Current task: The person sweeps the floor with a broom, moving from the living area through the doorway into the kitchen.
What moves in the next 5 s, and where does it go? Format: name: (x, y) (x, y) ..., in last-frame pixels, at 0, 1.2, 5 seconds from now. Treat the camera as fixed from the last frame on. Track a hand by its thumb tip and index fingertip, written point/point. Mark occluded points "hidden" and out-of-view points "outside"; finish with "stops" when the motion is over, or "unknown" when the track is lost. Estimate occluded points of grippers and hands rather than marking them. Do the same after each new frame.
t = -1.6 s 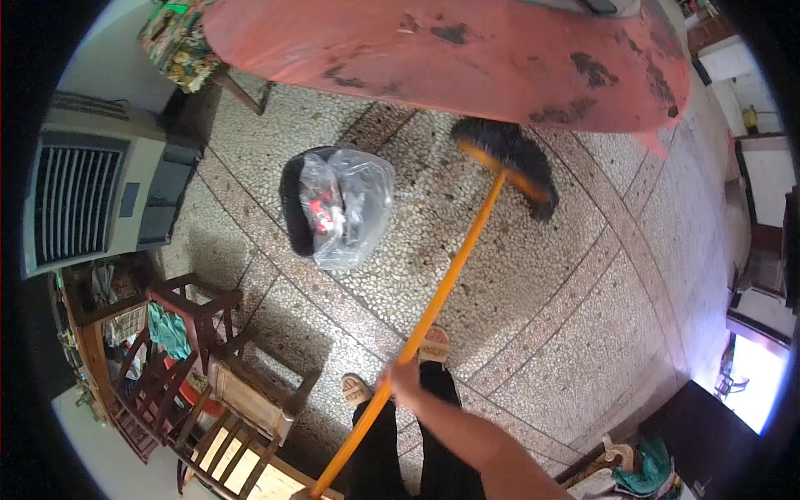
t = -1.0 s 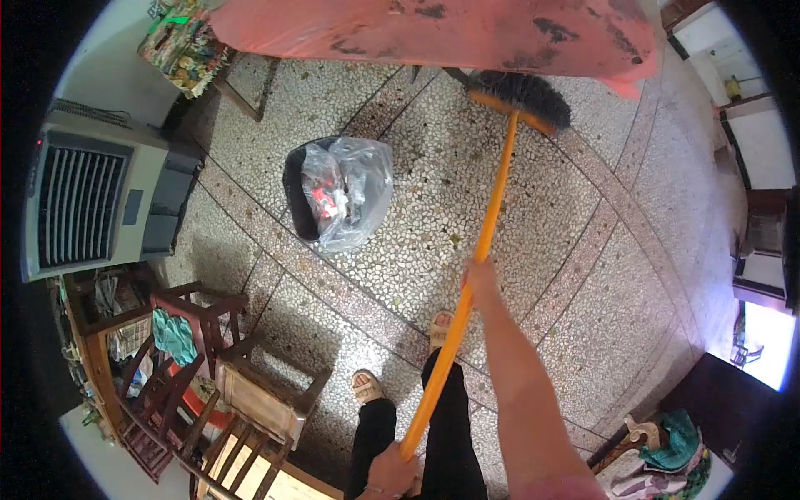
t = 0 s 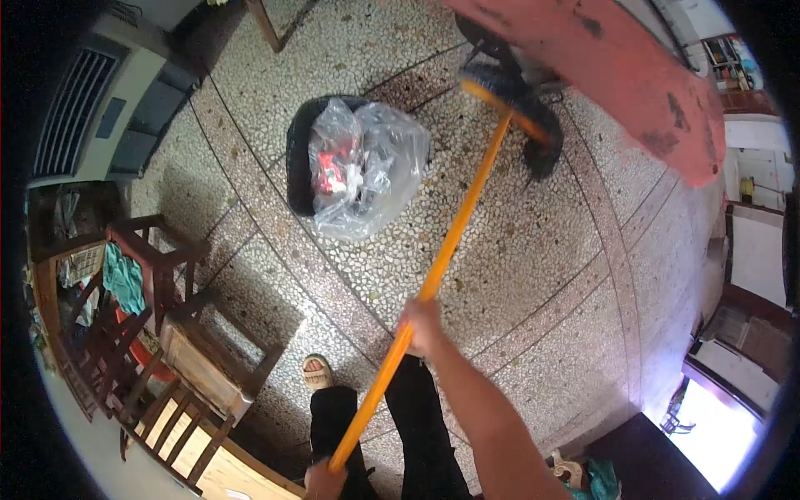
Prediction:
string mop with orange handle: (465, 212) (402, 323) (530, 406)
right hand: (409, 302)/(411, 306) (248, 412)/(251, 414) (454, 413)/(447, 417)

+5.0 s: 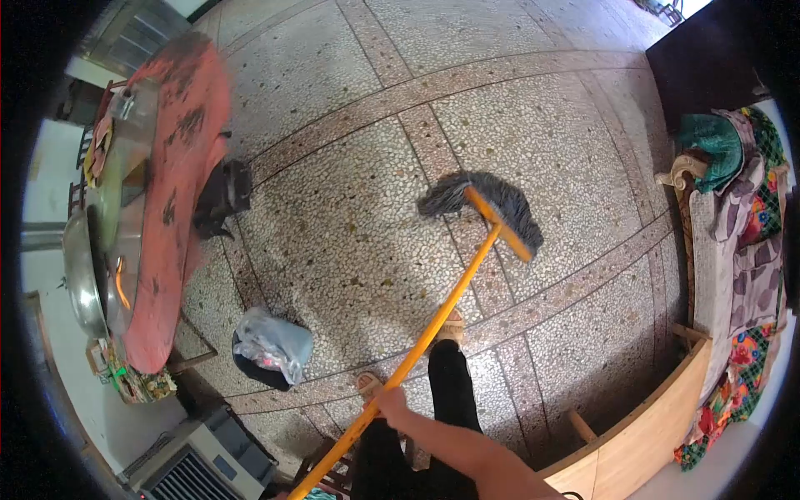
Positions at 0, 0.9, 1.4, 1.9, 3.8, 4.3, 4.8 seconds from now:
string mop with orange handle: (455, 295) (468, 303) (459, 330) (450, 355) hidden (632, 259) (644, 269)
left hand: outside/(290, 499) outside/(314, 499) unknown
right hand: (374, 388)/(378, 393) (404, 371)/(409, 371) unknown

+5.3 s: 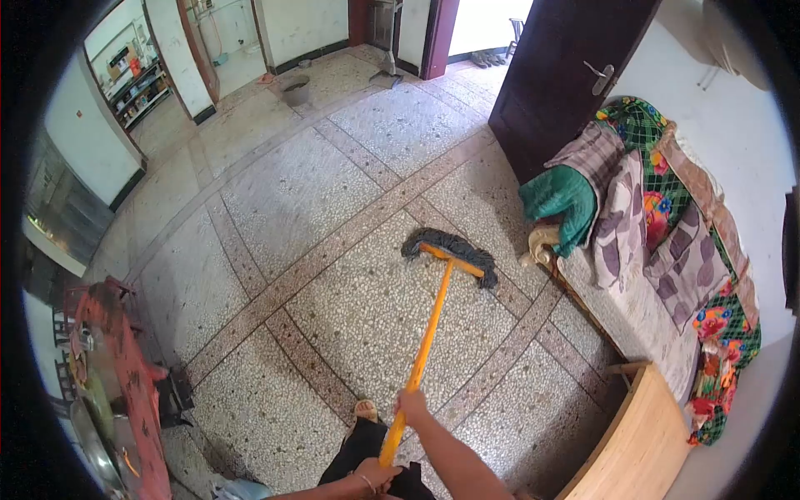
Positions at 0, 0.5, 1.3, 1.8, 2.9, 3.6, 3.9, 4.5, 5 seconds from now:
string mop with orange handle: (435, 315) (481, 182) (483, 153) (424, 269) (378, 173) (430, 284) (436, 341) (320, 275) (234, 202)
left hand: (402, 471)/(391, 475) (480, 252)/(471, 260) (480, 217)/(473, 221) (430, 444)/(431, 451) (439, 259)/(434, 269) (563, 387)/(560, 392) (592, 409)/(582, 415) (454, 320)/(455, 326) (312, 199)/(313, 205)
right hand: (400, 394)/(400, 396) (456, 232)/(458, 235) (462, 206)/(463, 208) (401, 370)/(403, 374) (394, 236)/(394, 238) (476, 364)/(481, 369) (512, 404)/(520, 407) (377, 326)/(382, 327) (277, 232)/(280, 235)

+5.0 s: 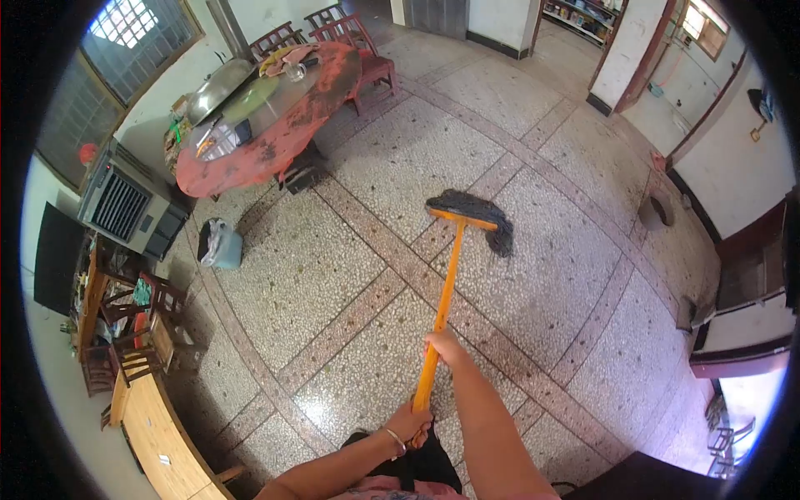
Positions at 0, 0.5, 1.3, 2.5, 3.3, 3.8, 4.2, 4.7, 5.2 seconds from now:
string mop with orange handle: (451, 272) (475, 208) (488, 110) (453, 155) (398, 123) (405, 90) (440, 132) (447, 148) (463, 108)
left hand: (432, 415)/(428, 414) (472, 357)/(465, 359) (505, 173)/(498, 180) (507, 219)/(500, 230) (478, 177)/(470, 189) (481, 124)/(474, 137) (527, 204)/(517, 213) (532, 200)/(521, 208) (488, 173)/(484, 180)
right hand: (427, 336)/(426, 337) (457, 286)/(461, 289) (485, 159)/(491, 160) (466, 237)/(470, 236) (429, 167)/(431, 167) (429, 121)/(432, 122) (466, 203)/(468, 206) (458, 215)/(460, 218) (459, 149)/(459, 152)

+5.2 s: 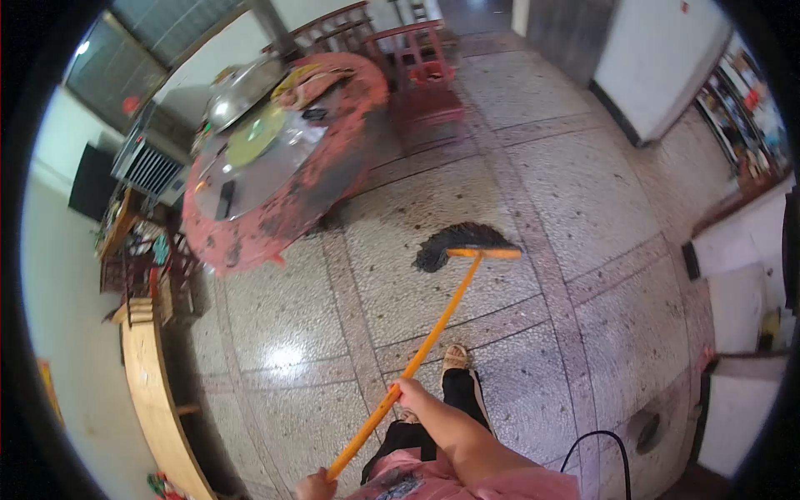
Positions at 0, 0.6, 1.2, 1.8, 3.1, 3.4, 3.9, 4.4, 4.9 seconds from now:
string mop with orange handle: (448, 312) (572, 322) (554, 362) (645, 305) (710, 193) (711, 189) (720, 169) (725, 144) (729, 131)
left hand: (334, 478)/(329, 477) (441, 428)/(432, 417) (428, 435)/(424, 433) (561, 394)/(549, 396) (695, 227)/(691, 232) (695, 223)/(691, 226) (714, 203)/(712, 204) (729, 163)/(726, 163) (729, 139)/(728, 140)
right hand: (393, 379)/(394, 380) (510, 346)/(508, 348) (467, 396)/(464, 398) (572, 346)/(569, 349) (691, 208)/(687, 212) (695, 201)/(693, 205) (714, 179)/(712, 183) (720, 151)/(720, 154) (723, 133)/(723, 135)

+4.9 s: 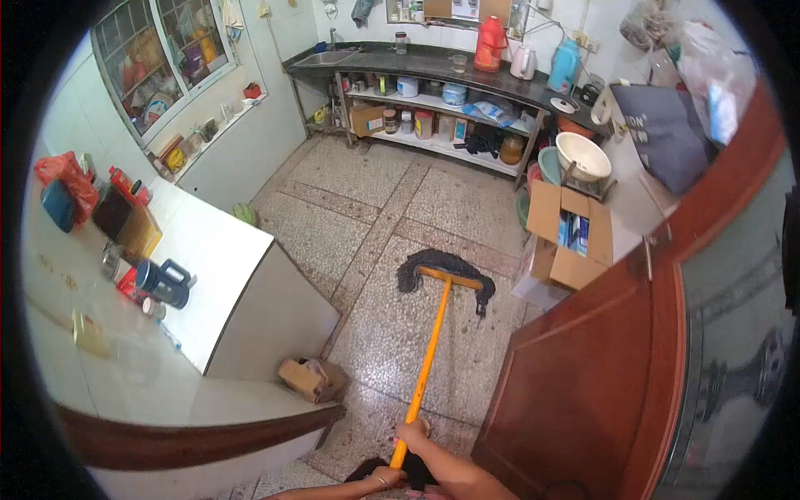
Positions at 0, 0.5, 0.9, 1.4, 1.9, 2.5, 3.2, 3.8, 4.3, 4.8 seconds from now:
string mop with orange handle: (434, 340) (440, 237) (454, 184) (482, 145) (453, 167) (450, 165) (469, 137) (442, 166) (465, 146) (481, 150)
left hand: (408, 474)/(404, 481) (418, 358)/(411, 356) (431, 274)/(427, 274) (490, 179)/(487, 180) (440, 225)/(434, 229) (439, 215)/(435, 232) (469, 164)/(471, 172) (405, 213)/(401, 221) (475, 186)/(470, 188) (489, 195)/(486, 197)
right hand: (399, 425)/(402, 427) (414, 305)/(414, 308) (427, 232)/(427, 235) (475, 175)/(476, 178) (431, 214)/(432, 215) (431, 210)/(432, 212) (462, 168)/(463, 168) (404, 214)/(405, 216) (458, 183)/(459, 185) (475, 181)/(476, 182)

